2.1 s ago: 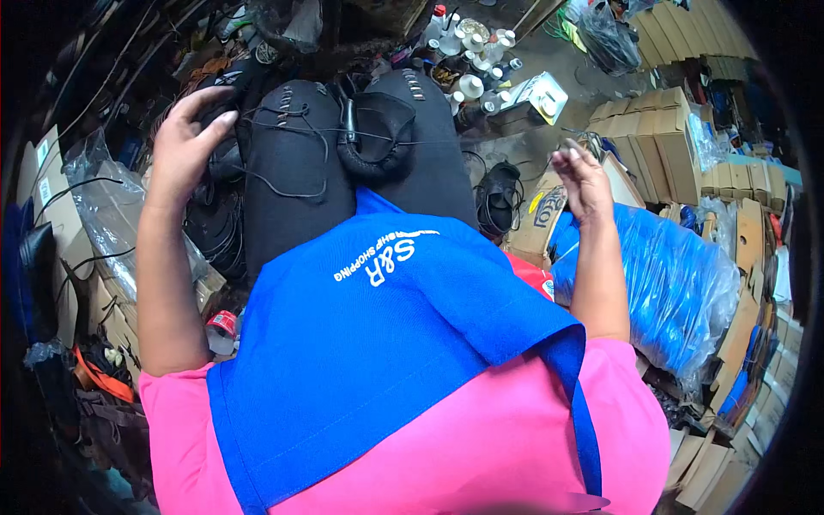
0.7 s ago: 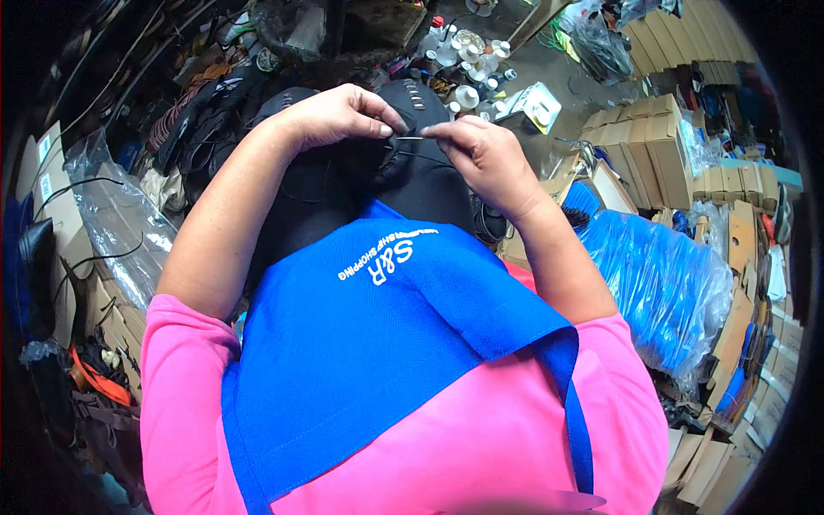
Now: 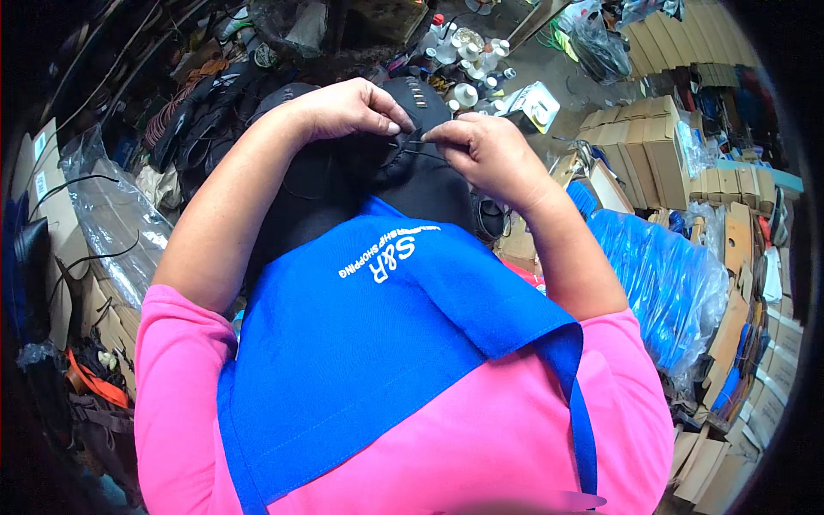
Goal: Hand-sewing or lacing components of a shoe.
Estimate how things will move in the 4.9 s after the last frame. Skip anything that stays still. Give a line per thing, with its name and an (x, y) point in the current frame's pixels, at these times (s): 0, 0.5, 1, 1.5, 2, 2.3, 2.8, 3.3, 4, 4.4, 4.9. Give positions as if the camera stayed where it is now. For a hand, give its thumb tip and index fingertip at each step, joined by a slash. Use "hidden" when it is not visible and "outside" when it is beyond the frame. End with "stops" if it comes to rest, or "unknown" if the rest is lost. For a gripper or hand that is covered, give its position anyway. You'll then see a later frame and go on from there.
black stitching thread: (425, 154) (416, 152) (418, 152) (418, 152) (385, 164) (377, 142) (416, 153) (416, 155) (390, 135) (384, 130) (438, 162)
steel sewing needle: (415, 142) (415, 142) (415, 142) (415, 142) (397, 144) (394, 142) (395, 145) (392, 145) (388, 144) (379, 145) hidden
steel sewing needle: hidden hidden hidden hidden hidden (366, 155) (384, 142) (390, 144) (410, 145) (415, 139) (437, 135)
left hand: (392, 138)/(406, 132) (392, 144)/(410, 134) (392, 144)/(411, 132) (392, 144)/(405, 134) (351, 120)/(374, 96) (338, 160)/(349, 147) (358, 145)/(371, 135) (373, 146)/(381, 137) (383, 151)/(383, 137) (356, 151)/(354, 141) (378, 143)/(382, 136)
right hand: (445, 150)/(432, 138) (442, 150)/(424, 142) (441, 151)/(423, 144) (443, 150)/(425, 142) (432, 161)/(416, 146) (427, 174)/(409, 154) (434, 152)/(411, 142) (430, 153)/(408, 143) (415, 153)/(406, 143) (432, 142)/(431, 141) (474, 109)/(478, 103)

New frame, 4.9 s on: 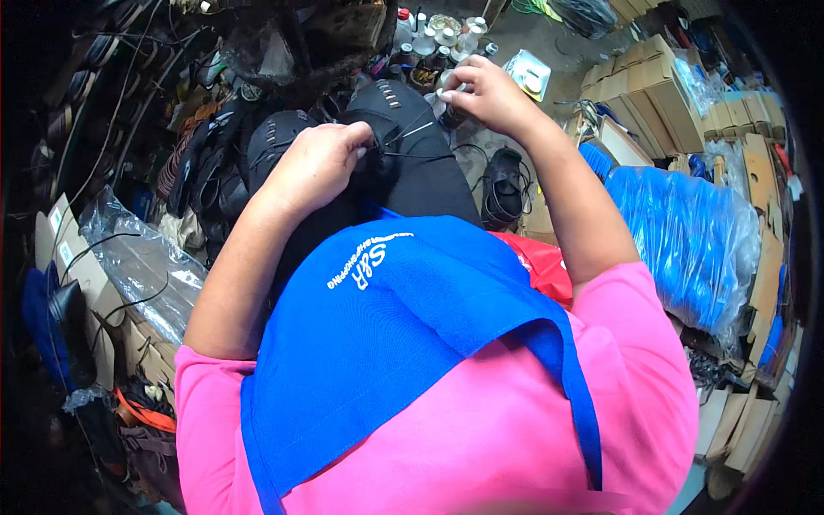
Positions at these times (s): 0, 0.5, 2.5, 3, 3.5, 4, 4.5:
black leather shoe upper: (377, 152) (369, 159) (367, 147) (373, 148) (381, 155) (379, 161) (359, 150)
black stitching thread: (422, 156) (379, 151) (316, 164) (387, 143) (385, 149) (385, 148) (308, 163)
steel sewing needle: (417, 129) hidden hidden (383, 132) (384, 146) hidden hidden
left hand: (358, 152)/(361, 143) (334, 167)/(341, 159) unknown
right hand: (446, 94)/(450, 88) (412, 148)/(407, 142) (633, 167)/(633, 162) (407, 126)/(398, 121) (413, 150)/(399, 143) (411, 145)/(400, 141) (584, 80)/(561, 73)

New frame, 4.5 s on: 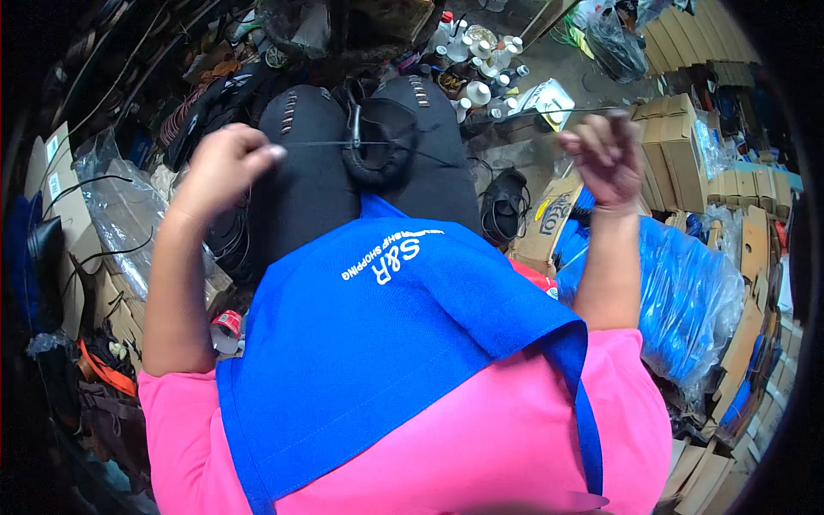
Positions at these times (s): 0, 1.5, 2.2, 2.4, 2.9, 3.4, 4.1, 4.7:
black leather shoe upper: (380, 142) (399, 138) (384, 147) (392, 151) (391, 151) (394, 152) (393, 154) (381, 142)
black stitching thread: (330, 143) (403, 149) (425, 159) (425, 155) (421, 153) (417, 142) (406, 140) (342, 131)
steel sewing needle: hidden hidden (447, 154) (425, 144) (424, 144) (419, 139) (409, 138) (401, 138)
left hand: (281, 155)/(272, 152) (372, 178)/(364, 151) (372, 116)/(380, 102) (400, 130)/(411, 122) (395, 134)/(408, 129) (397, 134)/(413, 126) (397, 150)/(410, 134) (266, 123)/(303, 96)
right hand: (618, 127)/(598, 115) (427, 136)/(442, 143) (459, 169)/(482, 182) (451, 160)/(439, 146) (444, 153)/(435, 142) (436, 148)/(429, 139) (417, 150)/(419, 140) (433, 171)/(417, 148)

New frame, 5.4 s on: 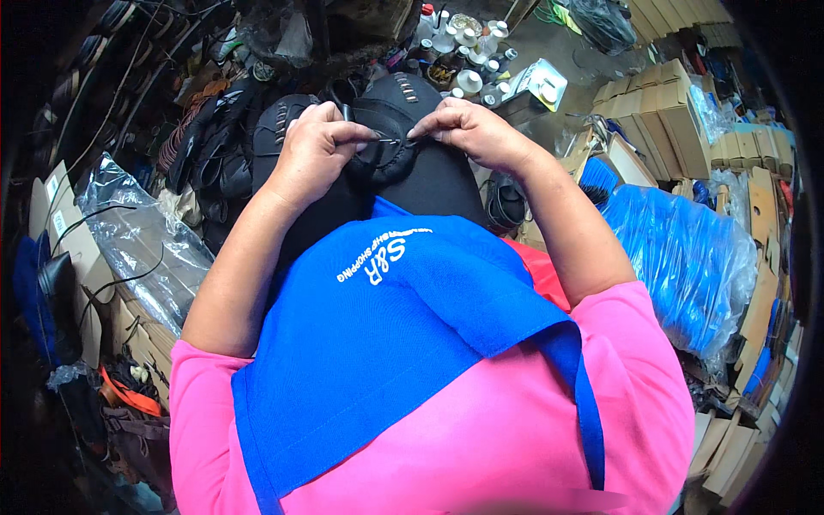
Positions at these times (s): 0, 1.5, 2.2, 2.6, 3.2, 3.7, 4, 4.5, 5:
black leather shoe upper: (382, 143) (386, 141) (390, 144) (375, 139) (375, 139) (375, 139) (377, 145) (387, 154) (392, 164)
black stitching thread: (412, 144) (415, 137) (405, 134) (332, 142) (338, 141) (367, 146) (435, 154) (406, 150) (408, 156)
steel sewing needle: (384, 139) (432, 129) hidden hidden hidden hidden (441, 131) hidden hidden
left hand: (357, 147)/(368, 136) (366, 145)/(365, 137) (371, 143)/(369, 135) (228, 158)/(230, 153) (238, 169)/(235, 156) (38, 234)/(30, 222) (354, 148)/(368, 118) (390, 151)/(398, 136) (380, 162)/(409, 145)
right hand: (432, 139)/(411, 137) (436, 146)/(442, 137) (434, 131)/(428, 127) (496, 124)/(494, 124) (466, 149)/(455, 142) (616, 198)/(613, 192) (469, 145)/(457, 132) (428, 153)/(420, 143) (444, 161)/(424, 153)

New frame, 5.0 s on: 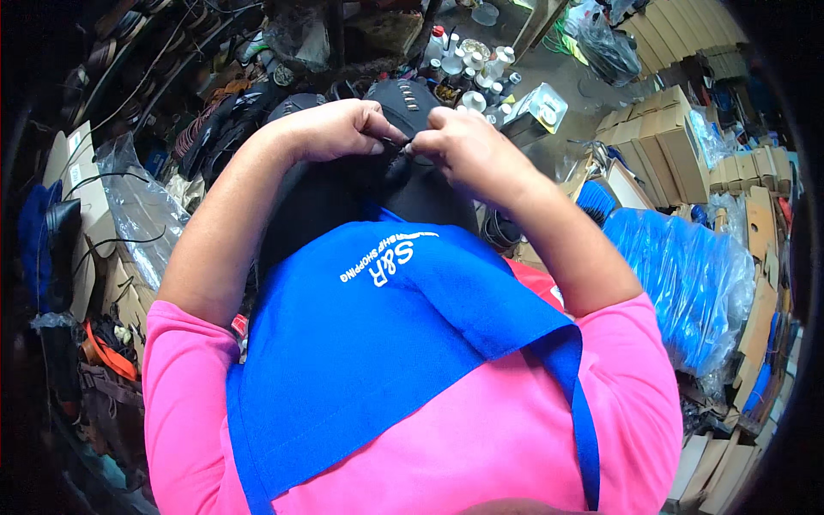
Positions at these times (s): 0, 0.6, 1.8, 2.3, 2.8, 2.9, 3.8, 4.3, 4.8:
black leather shoe upper: (389, 162) (377, 145) (371, 142) (378, 144) (379, 145) (379, 145) (373, 139) (375, 140) (379, 141)
black stitching thread: (402, 151) (425, 155) (384, 138) (418, 147) (415, 145) (415, 145) (368, 131) (407, 143) (409, 145)
steel sewing needle: hidden hidden (417, 136) (446, 132) (407, 131) (403, 133) (390, 135) stops
left hand: (376, 155)/(404, 142) (353, 165)/(353, 148) (334, 134)/(340, 113) (393, 127)/(392, 122) (389, 127)/(399, 124) (390, 127)/(399, 124) (340, 129)/(362, 113) (351, 141)/(363, 127) (360, 142)/(375, 129)
right hand: (435, 157)/(417, 149) (513, 122)/(498, 120) (439, 123)/(445, 118) (450, 147)/(463, 153) (430, 134)/(420, 128) (426, 134)/(417, 128) (424, 151)/(412, 137) (428, 146)/(407, 133) (426, 142)/(408, 135)

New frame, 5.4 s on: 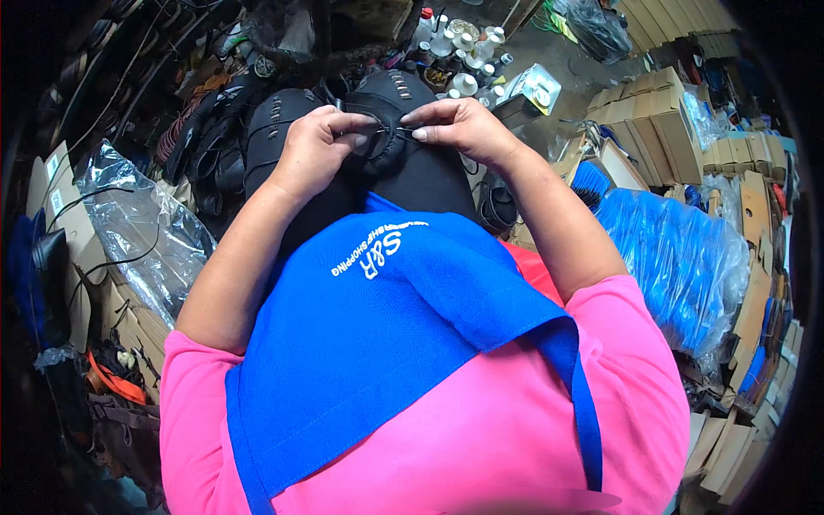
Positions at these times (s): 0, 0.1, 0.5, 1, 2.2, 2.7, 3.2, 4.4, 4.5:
black leather shoe upper: (377, 139) (378, 138) (388, 140) (382, 136) (360, 142) (360, 142) (381, 133) (375, 142) (373, 134)
black stitching thread: (397, 136) (396, 134) (394, 133) (429, 141) (412, 153) (300, 138) (400, 120) (395, 132) (424, 129)
steel sewing needle: (403, 129) (402, 127) (400, 129) (423, 120) hidden hidden (403, 106) (421, 111) (423, 112)
left hand: (359, 143)/(368, 126) (368, 141)/(372, 124) (368, 135)/(365, 126) (373, 133)/(376, 122) (316, 84)/(336, 114) unknown
right hand: (416, 138)/(401, 123) (412, 137)/(399, 123) (412, 131)/(416, 127) (461, 123)/(461, 124) (475, 28)/(452, 50) (623, 192)/(621, 185) (423, 110)/(414, 103) (411, 134)/(405, 128) (448, 126)/(440, 125)

